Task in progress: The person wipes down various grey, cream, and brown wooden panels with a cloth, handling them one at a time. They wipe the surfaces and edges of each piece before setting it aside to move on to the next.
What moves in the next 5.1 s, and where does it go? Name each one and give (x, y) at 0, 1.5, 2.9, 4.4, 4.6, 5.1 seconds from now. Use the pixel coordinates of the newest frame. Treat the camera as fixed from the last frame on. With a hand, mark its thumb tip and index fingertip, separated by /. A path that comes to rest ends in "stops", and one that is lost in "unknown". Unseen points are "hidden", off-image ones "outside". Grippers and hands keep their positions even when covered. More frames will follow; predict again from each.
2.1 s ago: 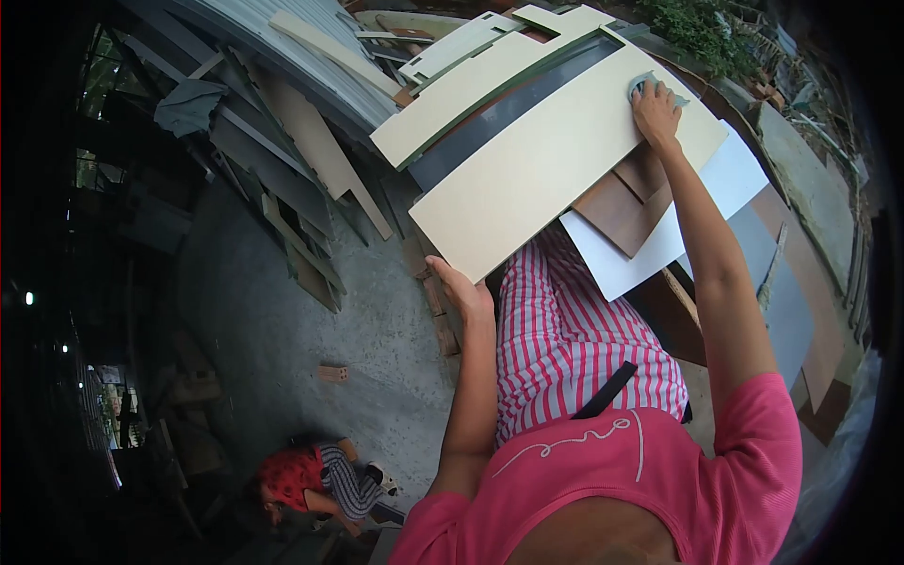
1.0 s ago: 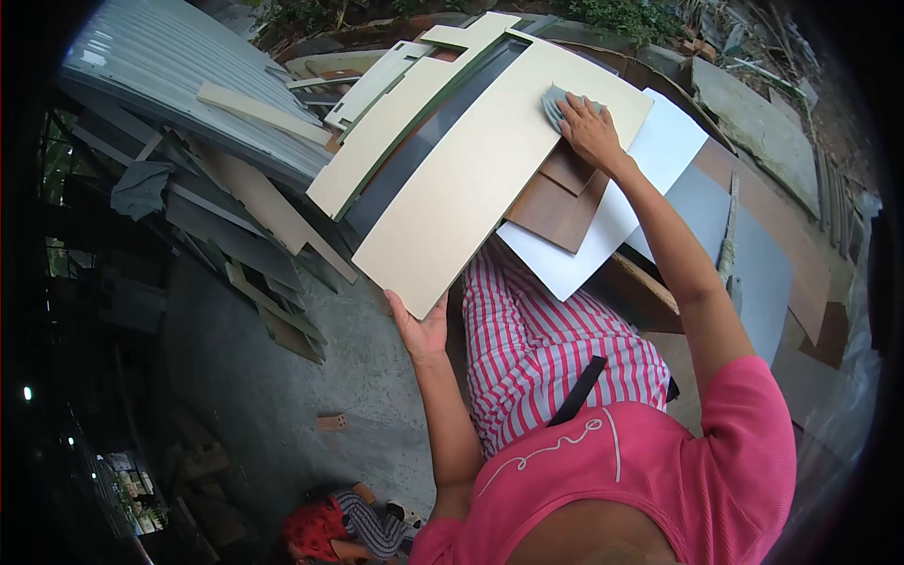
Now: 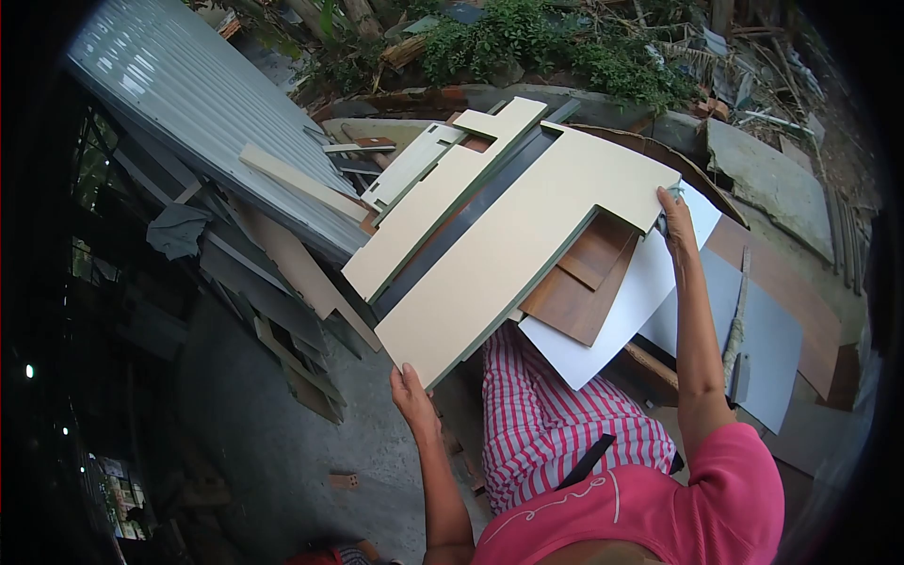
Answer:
grey-blue wiping cloth: (670, 206) (568, 281) (676, 246) (724, 279) (734, 286) (530, 368)
long cream notched panel: (511, 243) (490, 227) stops
square brown wood-grain panel: (572, 301) (572, 301) (606, 297) (596, 394) (591, 380) (554, 332)
square brown wood-grain panel: (599, 251) (599, 251) (629, 251) (667, 256) (682, 235) (632, 302)
long dark grey glossy panel: (459, 223) (459, 223) (508, 278) (504, 315) stops
left hand: (403, 365)/(411, 360) (489, 370)/(480, 357) (451, 333)/(472, 329) (534, 440)/(554, 430) (523, 436)/(547, 425) (511, 380)/(536, 365)
right hand: (660, 187)/(655, 189) (566, 302)/(563, 278) (671, 229)/(671, 243) (723, 263)/(726, 281) (736, 268)/(743, 271) (546, 384)/(538, 362)

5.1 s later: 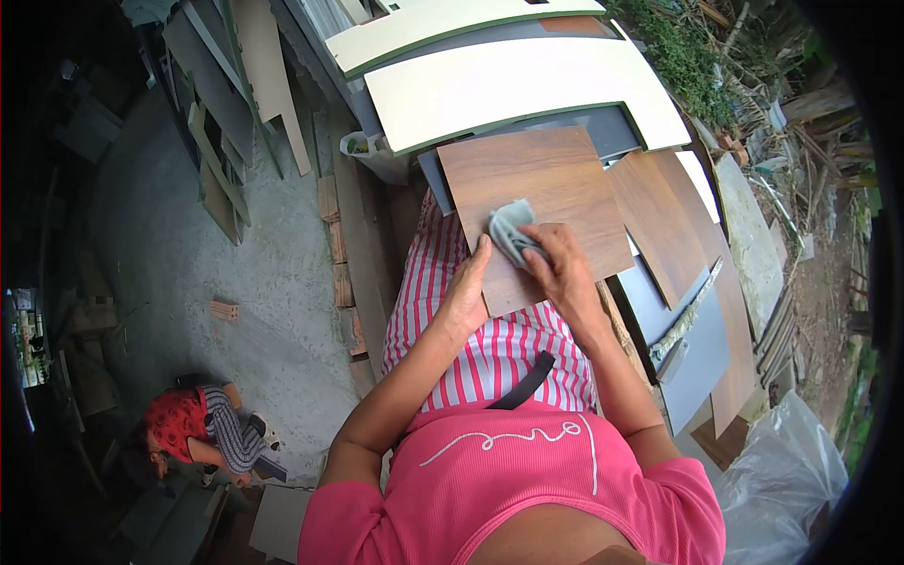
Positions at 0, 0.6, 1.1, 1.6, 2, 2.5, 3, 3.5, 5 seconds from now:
grey-blue wiping cloth: (514, 230) (602, 145) (544, 236) (630, 201) (671, 210) (693, 217) (602, 221) (531, 208) (594, 49)
square brown wood-grain panel: (534, 212) (528, 215) (533, 212) (540, 206) (607, 268) (558, 286) (524, 236) (498, 229) (504, 48)
left hand: (483, 236)/(509, 235) (470, 237)/(496, 235) (474, 238)/(505, 235) (474, 240)/(493, 238) (464, 291)/(501, 226) (419, 224)/(472, 217) (440, 228)/(476, 215) (417, 234)/(454, 214) (417, 222)/(452, 206)
right hand: (526, 258)/(526, 228) (598, 167)/(609, 149) (555, 266)/(555, 236) (637, 201)/(637, 190) (710, 218)/(667, 225) (732, 217)/(689, 223) (631, 242)/(608, 232) (526, 251)/(528, 210) (584, 53)/(584, 64)

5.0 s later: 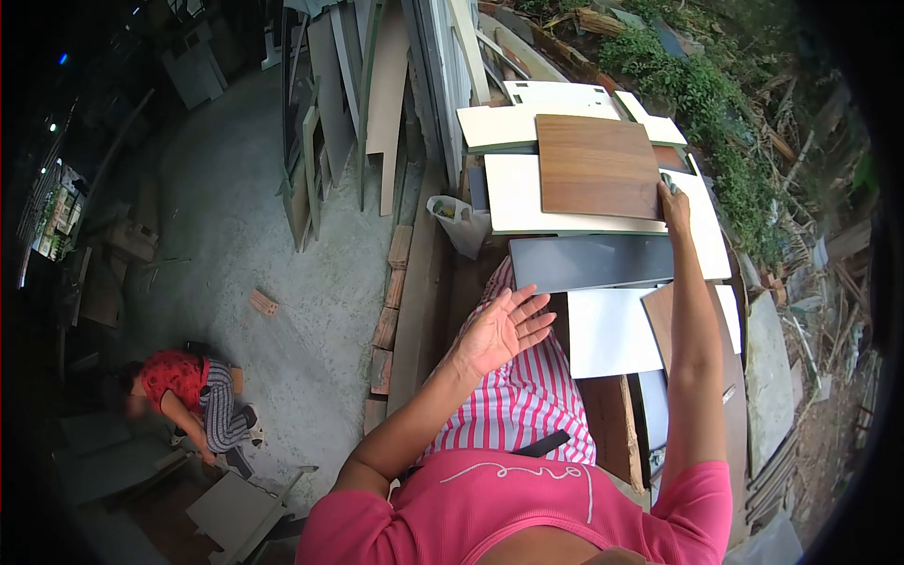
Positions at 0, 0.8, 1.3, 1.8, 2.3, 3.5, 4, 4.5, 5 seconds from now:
grey-blue wiping cloth: (668, 184) (736, 324) (735, 328) (735, 339) hidden (692, 389) (553, 215) (499, 343) (667, 317)
square brown wood-grain panel: (670, 322) (701, 334) (685, 343) (680, 344) (668, 359) (590, 311) (563, 309) (538, 254) (541, 278)
left hand: (505, 291)/(535, 287) (550, 331)/(571, 335) (552, 338)/(572, 345) (547, 342)/(568, 350) (594, 375)/(598, 388) (554, 311)/(568, 308) (509, 294)/(527, 285) (467, 275)/(497, 265) (429, 273)/(468, 258)
right hand: (660, 186)/(657, 195) (734, 328)/(739, 332) (732, 336)/(741, 338) (734, 342)/(744, 344) (729, 381)/(719, 395) (686, 388)/(678, 386) (564, 241)/(571, 203) (500, 371)/(497, 326) (668, 303)/(647, 297)

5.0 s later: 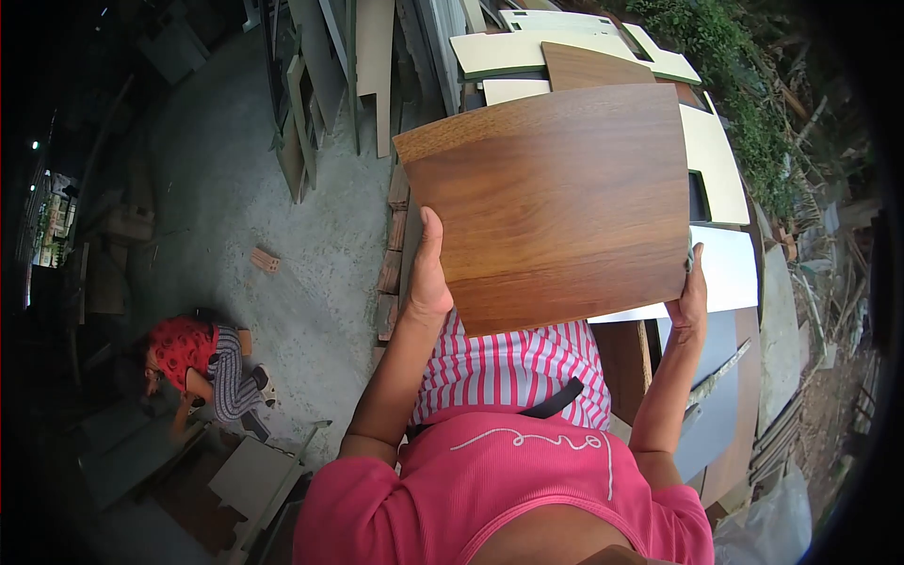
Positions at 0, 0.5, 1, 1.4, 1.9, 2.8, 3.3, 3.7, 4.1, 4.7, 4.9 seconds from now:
grey-blue wiping cloth: (691, 260) (690, 298) (469, 251) (483, 107) (568, 174) (507, 294) (700, 204) (722, 209) (695, 249) (688, 229) (729, 196)
square brown wood-grain panel: (554, 208) (616, 121) (542, 158) (536, 179) (494, 155) (524, 142) (548, 184) (568, 244) (584, 150) (567, 224) (584, 228)
left hand: (421, 206)/(467, 188) (543, 171)/(441, 65) (401, 191)/(465, 171) (413, 205)/(459, 166) (387, 188)/(418, 159) (417, 164)/(448, 142) (412, 187)/(447, 169) (441, 228)/(470, 196) (379, 206)/(488, 160) (508, 252)/(514, 243) (524, 261)/(528, 258)
right hand: (693, 244)/(668, 236) (643, 283)/(668, 241) (483, 324)/(444, 263) (500, 178)/(476, 112) (546, 232)/(569, 175) (524, 284)/(501, 287) (711, 227)/(685, 223) (717, 214)/(688, 213) (711, 228)/(693, 211) (682, 222)/(658, 217) (720, 197)/(697, 187)

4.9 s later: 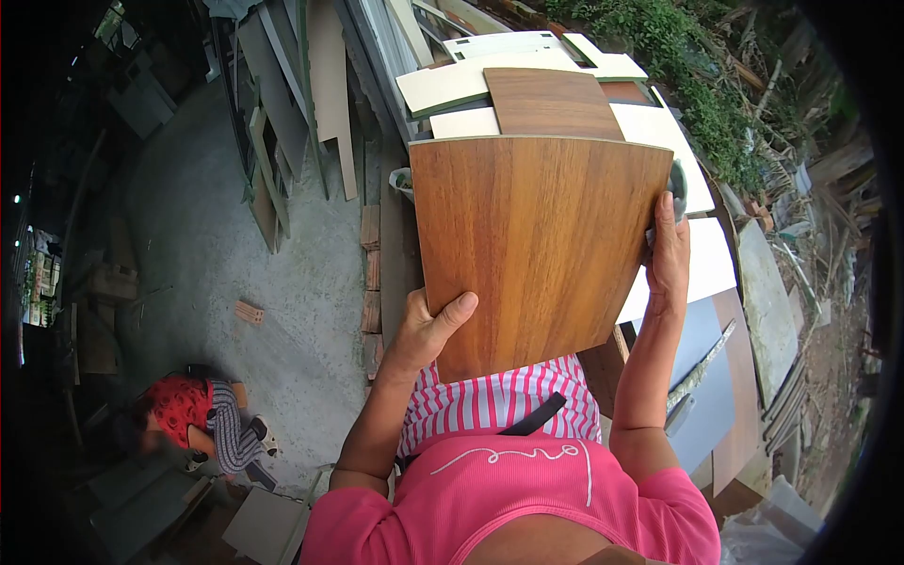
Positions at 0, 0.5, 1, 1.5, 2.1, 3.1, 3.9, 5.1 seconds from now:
grey-blue wiping cloth: (675, 191) (490, 199) (595, 219) (611, 364) (649, 397) (710, 308) (674, 259) (671, 236)
square brown wood-grain panel: (531, 251) (523, 297) (438, 223) (566, 248) (649, 302) (646, 261) (625, 249) (625, 249)
left hand: (469, 295)/(478, 289) (478, 316)/(479, 296) (367, 278)/(383, 249) (507, 232)/(511, 228) (663, 518)/(721, 500) (645, 475)/(665, 453) (604, 307)/(590, 288) (601, 330)/(616, 279)
right hand: (665, 194)/(643, 188) (515, 198)/(490, 148) (611, 230)/(581, 245) (631, 318)/(609, 321) (680, 362)/(666, 362) (703, 317)/(703, 326) (676, 277)/(690, 268) (675, 255)/(685, 247)

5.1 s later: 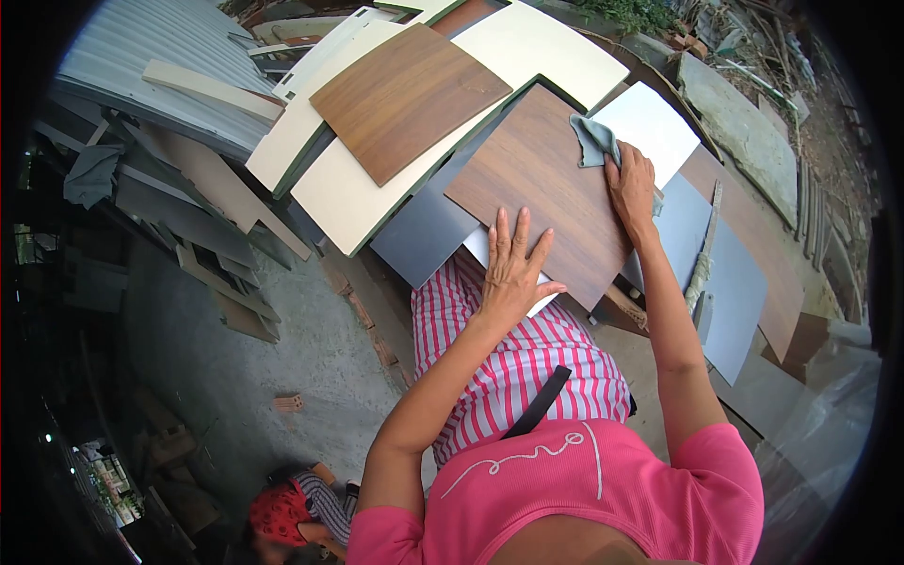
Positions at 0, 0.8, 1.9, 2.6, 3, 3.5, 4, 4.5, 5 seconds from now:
grey-blue wiping cloth: (595, 140) (568, 173) (551, 216) (471, 180) (545, 123) (587, 138) (540, 192) (517, 178) (579, 281)
right hand: (610, 158)/(617, 142) (600, 158)/(596, 147) (558, 186)/(556, 188) (484, 210)/(462, 193) (541, 138)/(545, 111) (591, 164)/(603, 145) (567, 211)/(563, 201) (548, 210)/(525, 188) (609, 291)/(595, 290)

